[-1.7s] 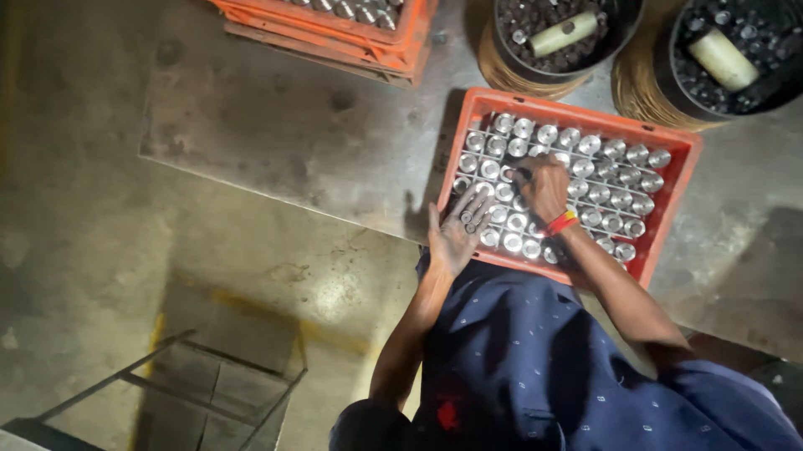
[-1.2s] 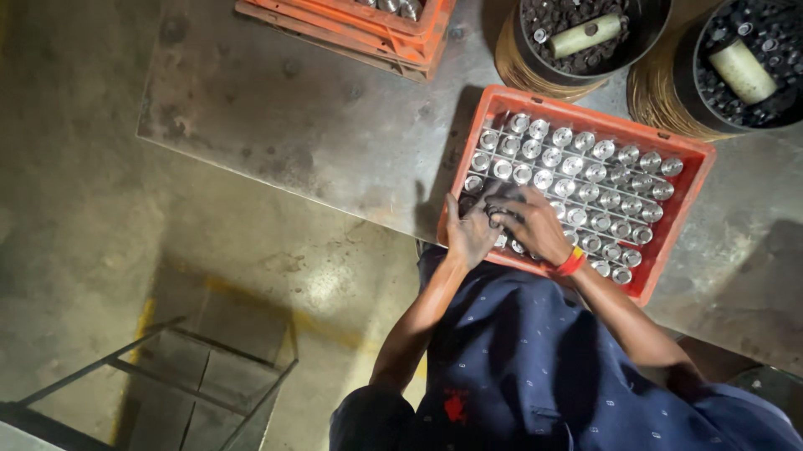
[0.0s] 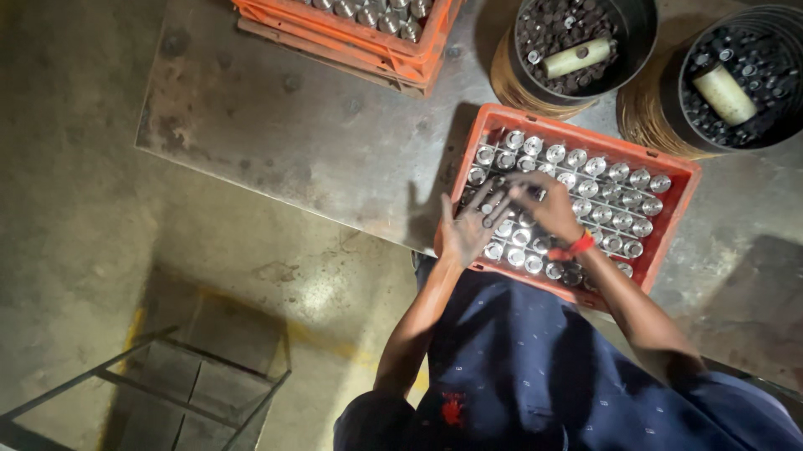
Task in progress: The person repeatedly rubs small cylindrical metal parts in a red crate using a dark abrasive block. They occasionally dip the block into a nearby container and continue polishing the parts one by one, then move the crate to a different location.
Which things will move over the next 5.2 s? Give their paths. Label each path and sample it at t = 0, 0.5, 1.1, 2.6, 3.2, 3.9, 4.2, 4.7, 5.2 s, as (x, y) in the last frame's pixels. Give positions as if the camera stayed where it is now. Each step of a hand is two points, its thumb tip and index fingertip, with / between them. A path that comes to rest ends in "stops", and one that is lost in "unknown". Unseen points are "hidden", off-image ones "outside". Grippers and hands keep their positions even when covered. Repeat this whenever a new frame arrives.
left hand: (440, 193)/(492, 183) (441, 193)/(494, 183) (434, 194)/(487, 182) (439, 219)/(483, 204) (523, 212)/(512, 207) (525, 199)/(519, 195) (499, 209)/(499, 203) (409, 230)/(409, 224) (346, 255)/(348, 249)
right hand: (509, 194)/(509, 176) (525, 167)/(531, 163) (529, 142)/(535, 133) (519, 201)/(531, 192) (526, 202)/(538, 197) (528, 210)/(527, 196) (532, 193)/(537, 183) (583, 88)/(587, 84) (533, 26)/outside

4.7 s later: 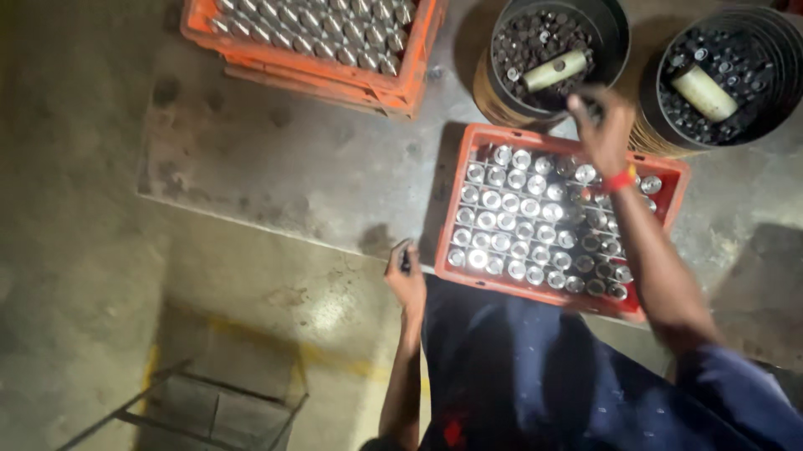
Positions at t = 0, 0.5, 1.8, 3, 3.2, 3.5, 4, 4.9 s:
left hand: (410, 248)/(410, 242) (351, 277)/(352, 271) (520, 239)/(543, 240) (497, 214)/(507, 215) (507, 218)/(501, 215) (509, 212)/(510, 211) (497, 206)/(513, 205) (506, 226)/(511, 226)
right hand: (565, 97)/(569, 92) (510, 41)/(521, 10) (519, 255)/(520, 251) (533, 200)/(535, 193) (512, 240)/(516, 223) (515, 230)/(518, 219) (544, 189)/(548, 177) (546, 225)/(548, 220)

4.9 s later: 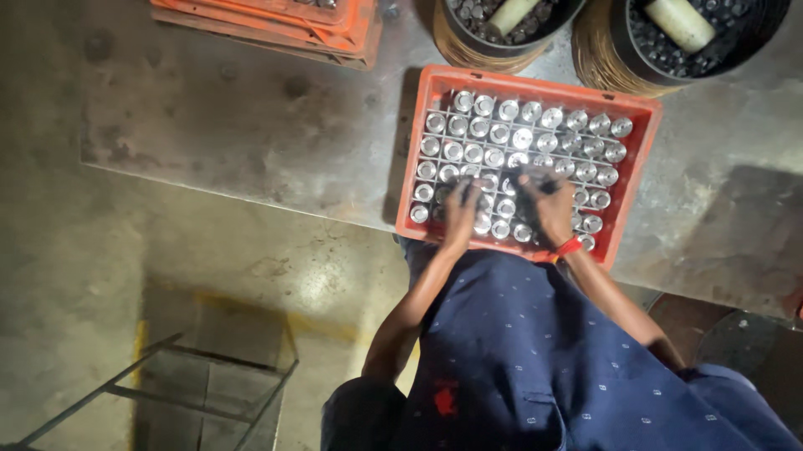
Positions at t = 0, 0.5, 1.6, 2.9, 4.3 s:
left hand: (479, 183)/(485, 183) (462, 184)/(469, 183) (478, 176)/(484, 163) (477, 180)/(483, 187) (502, 183)/(499, 175)
right hand: (521, 180)/(523, 175) (510, 160)/(515, 150) (517, 147)/(517, 139) (542, 160)/(547, 155) (508, 189)/(505, 179)

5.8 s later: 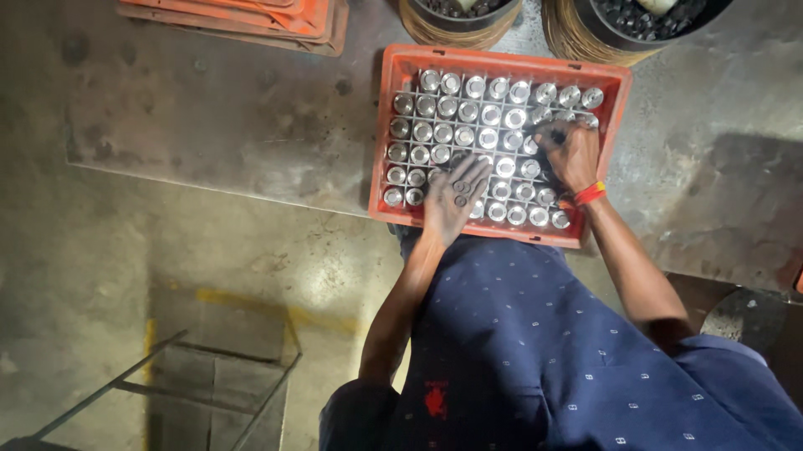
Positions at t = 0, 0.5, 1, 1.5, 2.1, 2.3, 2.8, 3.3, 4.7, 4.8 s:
cream cylindrical block with a hole: (465, 3) (465, 3) (465, 3) (465, 3) (465, 3) (465, 3) (465, 3) (465, 3) outside outside
handful of small black rings: (460, 193) (486, 212) (465, 191) (471, 196) (468, 203) (467, 200) hidden hidden hidden hidden
left hand: (446, 174)/(476, 158) (494, 190)/(497, 165) (452, 173)/(474, 160) (422, 166)/(476, 151) (423, 168)/(477, 159) (420, 169)/(476, 158) (459, 157)/(508, 151) (428, 169)/(476, 154) (374, 183)/(398, 175) (389, 177)/(411, 169)
right hand: (538, 137)/(542, 130) (500, 194)/(495, 192) (544, 126)/(547, 119) (528, 137)/(530, 124) (545, 93)/(545, 86) (544, 83)/(547, 72) (520, 185)/(518, 173) (546, 144)/(558, 132) outside outside

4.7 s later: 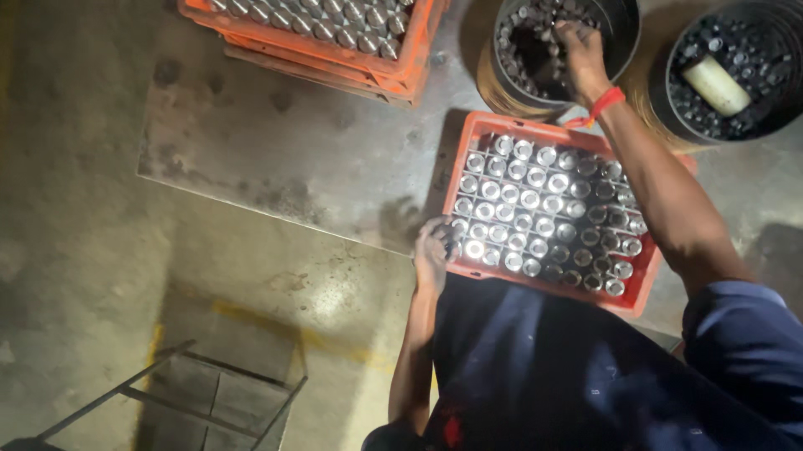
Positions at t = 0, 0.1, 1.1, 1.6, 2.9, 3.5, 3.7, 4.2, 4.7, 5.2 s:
cream cylindrical block with a hole: (563, 55) (561, 70) (567, 85) stops
left hand: (424, 226)/(446, 219) (439, 221)/(459, 216) (516, 234)/(522, 242) (515, 231)/(520, 230) (529, 240)/(534, 232) (520, 236)/(524, 230) (523, 233)/(527, 237) (534, 239)/(544, 233) (494, 217)/(536, 212) (495, 211)/(543, 207)
right hand: (554, 8)/(544, 26) (554, 39)/(543, 54) (614, 202)/(619, 194) (634, 175)/(638, 165) (579, 236)/(575, 230) (625, 227)/(632, 220) (622, 209)/(632, 201) (583, 235)/(590, 234) (634, 178)/(646, 170) (555, 244)/(559, 237)

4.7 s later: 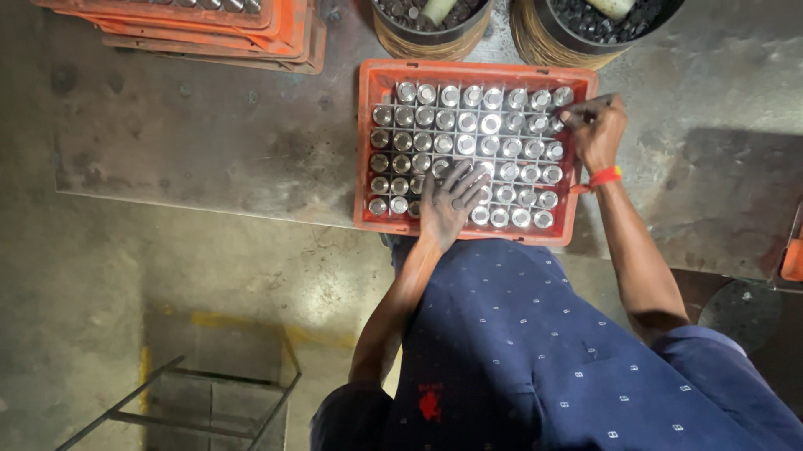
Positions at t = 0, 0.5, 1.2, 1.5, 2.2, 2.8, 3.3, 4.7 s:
cream cylindrical block with a hole: (438, 10) (438, 10) (438, 10) (438, 10) (438, 10) (438, 10) (432, 11) (534, 227)
left hand: (427, 173)/(470, 162) (431, 168)/(478, 156) (394, 188)/(433, 166) (366, 207)/(402, 178) (362, 224)/(391, 193) (373, 184)/(361, 174) (364, 195)/(352, 187) (376, 119)/(364, 119)
right hand: (559, 109)/(568, 99) (489, 189)/(491, 181) (564, 83)/(599, 66) (492, 185)/(490, 165) (479, 191)/(444, 198) (482, 19)/outside outside (527, 226)/(534, 211)

